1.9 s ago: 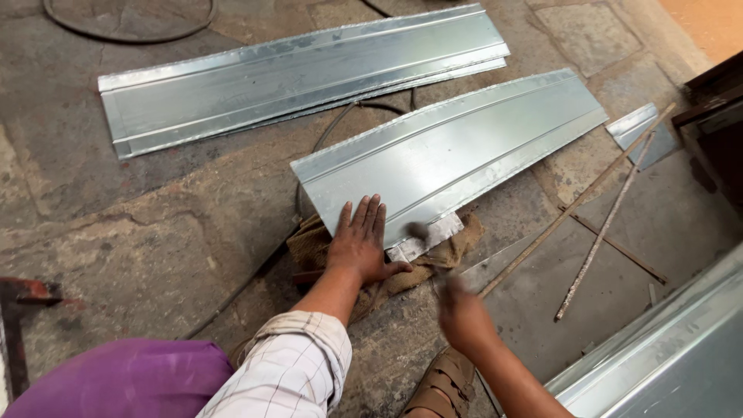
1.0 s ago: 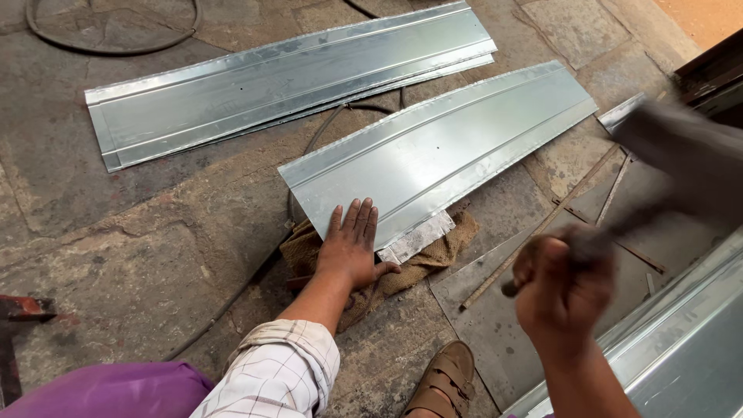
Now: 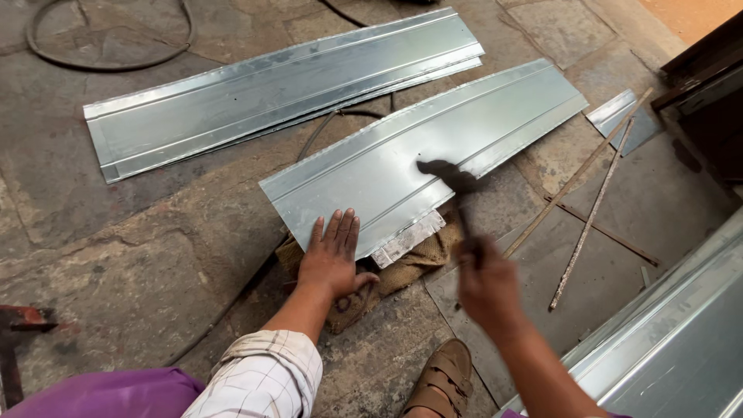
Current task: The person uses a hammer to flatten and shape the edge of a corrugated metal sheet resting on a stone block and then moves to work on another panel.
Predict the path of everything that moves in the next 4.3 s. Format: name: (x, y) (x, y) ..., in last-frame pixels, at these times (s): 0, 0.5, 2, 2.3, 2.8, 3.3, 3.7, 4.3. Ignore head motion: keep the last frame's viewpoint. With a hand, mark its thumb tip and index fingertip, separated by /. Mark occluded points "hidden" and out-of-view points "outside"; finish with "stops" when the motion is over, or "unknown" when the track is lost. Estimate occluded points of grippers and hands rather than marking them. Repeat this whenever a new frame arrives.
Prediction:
metal hammer: (463, 216) (446, 226) (460, 237) (497, 212) (436, 247) (443, 251) (450, 247) (511, 207)
ribbed galvanized metal sheet: (424, 156) (424, 158) (420, 158) (420, 159) (422, 160) (428, 168) (429, 164) (440, 135)
left hand: (379, 280)/(356, 218) (376, 278)/(356, 221) (374, 276)/(353, 222) (374, 273)/(354, 220) (378, 274)/(355, 219) (343, 221)/(317, 198) (297, 190)/(253, 207) (338, 176)/(298, 195)
right hand: (465, 252)/(463, 254) (448, 260)/(449, 263) (461, 256)/(467, 244) (475, 245)/(474, 248) (440, 270)/(448, 264) (440, 277)/(448, 274) (445, 269)/(450, 280) (492, 227)/(486, 228)

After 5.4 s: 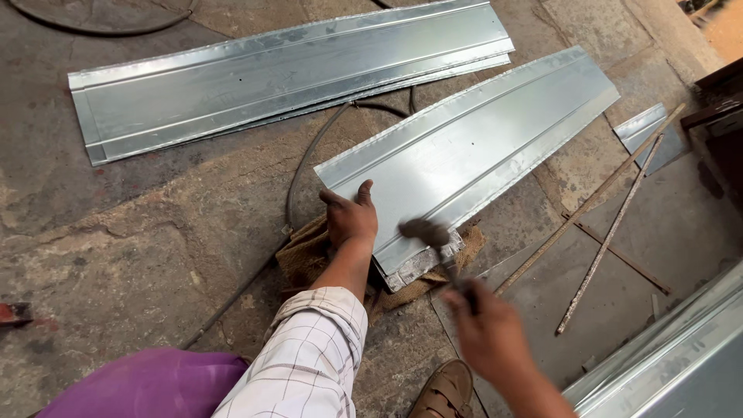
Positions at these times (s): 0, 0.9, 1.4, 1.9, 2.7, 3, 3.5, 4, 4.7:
metal hammer: (450, 269) (606, 379) outside (678, 253) (657, 346) (512, 250) (455, 260) (444, 273) (457, 270)
ribbed galvanized metal sheet: (474, 149) (477, 148) (472, 167) (479, 155) (479, 152) (473, 156) (483, 152) (483, 160) (488, 162)
right hand: (453, 299)/(459, 296) (483, 320)/(484, 306) (639, 349)/(614, 331) (639, 323)/(608, 300) (590, 326)/(560, 300) (503, 281)/(489, 301) (460, 270)/(459, 280) (447, 281)/(451, 284) (454, 286)/(458, 291)

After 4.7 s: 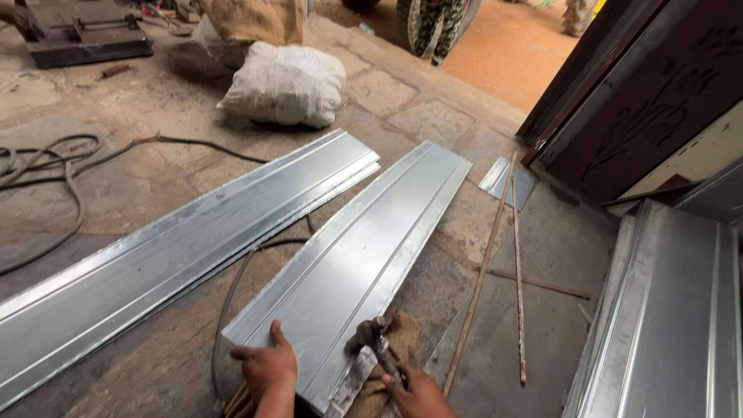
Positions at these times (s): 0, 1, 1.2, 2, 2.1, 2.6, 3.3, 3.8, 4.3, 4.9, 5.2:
metal hammer: (384, 360) (425, 325) (405, 372) (403, 338) (424, 356) (421, 376) (365, 398) outside (372, 396) outside outside
ribbed galvanized metal sheet: (367, 253) (369, 251) (367, 249) (364, 252) (366, 253) (365, 251) (363, 252) (363, 251) (363, 254) (366, 258) (357, 280)
left hand: (278, 318)/(228, 353) (277, 322)/(225, 355) (278, 321)/(225, 354) (274, 322)/(221, 354) (274, 323)/(221, 354) (274, 322)/(222, 353) (272, 320)/(221, 352) (271, 324)/(220, 355) (271, 325)/(220, 356) (265, 334)/(224, 349) (233, 379)/(180, 399)
right hand: (386, 377)/(395, 380) (425, 361)/(412, 346) (403, 386)/(396, 378) (417, 375)/(406, 368) (428, 392)/(415, 373) (416, 403)/(399, 376) (380, 417)/(379, 410) outside (388, 410)/(387, 407) outside outside

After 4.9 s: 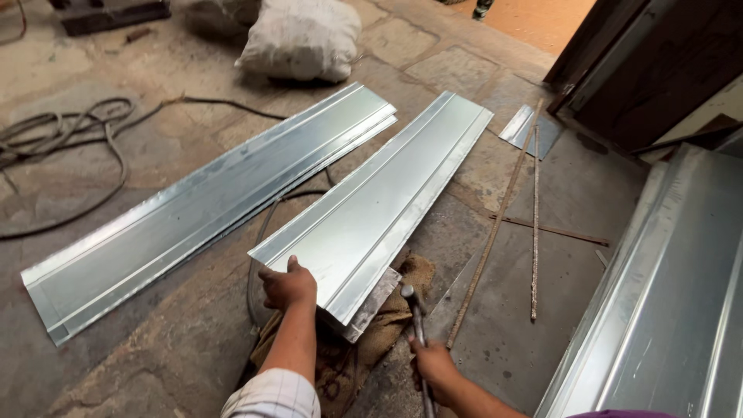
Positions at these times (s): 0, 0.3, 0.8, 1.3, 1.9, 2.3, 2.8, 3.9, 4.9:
metal hammer: (419, 337) (407, 373) (414, 391) stops
ribbed galvanized metal sheet: (383, 197) (376, 217) (355, 249) (313, 252) (256, 233) (253, 204) stops
left hand: (293, 259)/(259, 272) (267, 292)/(226, 306) (222, 345)/(178, 359) (163, 371)/(121, 379) (54, 318)/outside outside (138, 287)/(107, 288) (262, 320)/(243, 292) (259, 350)/(238, 313)
right hand: (411, 337)/(413, 351) (406, 346)/(414, 357) (411, 249)/(403, 261) (382, 235)/(385, 235) (302, 242)/(304, 243) (314, 241)/(311, 238) (374, 232)/(366, 224) outside outside

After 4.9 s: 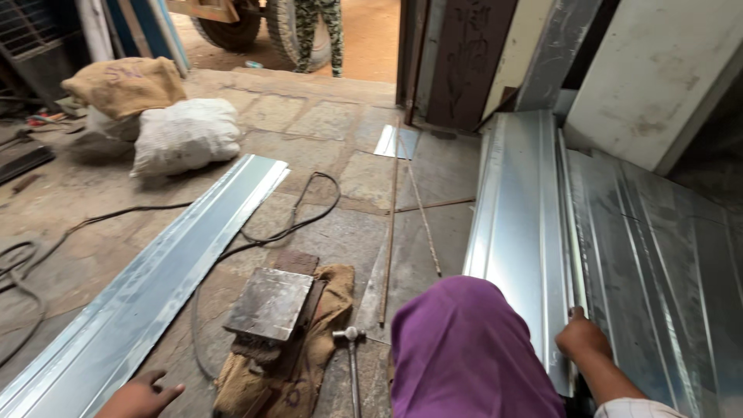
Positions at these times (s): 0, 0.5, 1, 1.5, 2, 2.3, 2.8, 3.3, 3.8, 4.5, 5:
ribbed galvanized metal sheet: (519, 221) (519, 221) (529, 237) (525, 242) (516, 247) (523, 220) (496, 198) (451, 158) (393, 224) (373, 275) (328, 310)
left hand: (194, 379)/(171, 362) (217, 386)/(186, 372) (221, 389)/(182, 373) (210, 399)/(173, 378) outside/(160, 400) outside/(156, 402) outside/(150, 412) (179, 410)/(157, 399) (239, 306)/(262, 321) (159, 405)/(155, 411) outside
right hand: (571, 330)/(575, 310) (575, 339)/(576, 322) (568, 386)/(582, 383) (565, 354)/(571, 379) (564, 339)/(571, 361) (577, 296)/(576, 311) (519, 260)/(508, 260) (432, 181)/(419, 174) (329, 314)/(321, 318) (392, 295)/(396, 308) (360, 315)/(357, 316)

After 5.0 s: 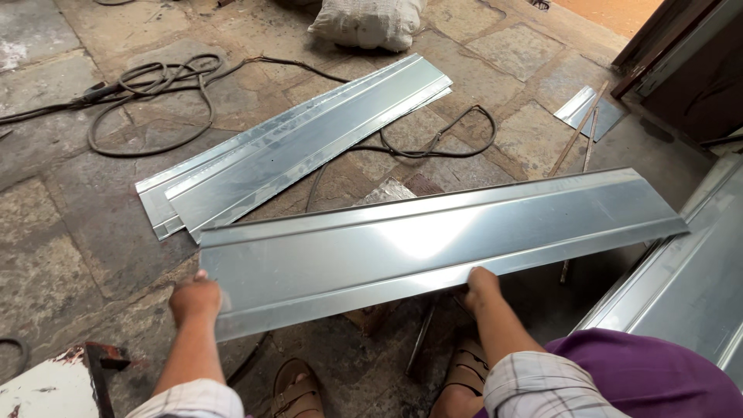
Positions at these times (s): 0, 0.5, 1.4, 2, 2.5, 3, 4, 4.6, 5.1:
metal hammer: (423, 331) (423, 331) (423, 331) (422, 319) (418, 313) (425, 314) (440, 313) (582, 183) (417, 202)
ribbed galvanized metal sheet: (441, 242) (383, 234) (344, 237) (317, 234) (309, 232) (327, 220) (322, 219) (325, 226) (324, 228)
left hand: (206, 292)/(196, 302) (170, 317)/(145, 330) (295, 307)/(324, 270) (270, 312)/(304, 277) (329, 231)/(312, 215) (307, 189)/(284, 191) (301, 176)/(284, 192) (314, 173)/(299, 192) (313, 173)/(298, 193)
right hand: (473, 263)/(466, 262) (413, 259)/(410, 273) (407, 268)/(425, 256) (419, 281)/(422, 276) (425, 290)/(430, 282) (431, 312)/(439, 315) (432, 301)/(434, 305) (550, 179)/(546, 176) (432, 233)/(433, 221)

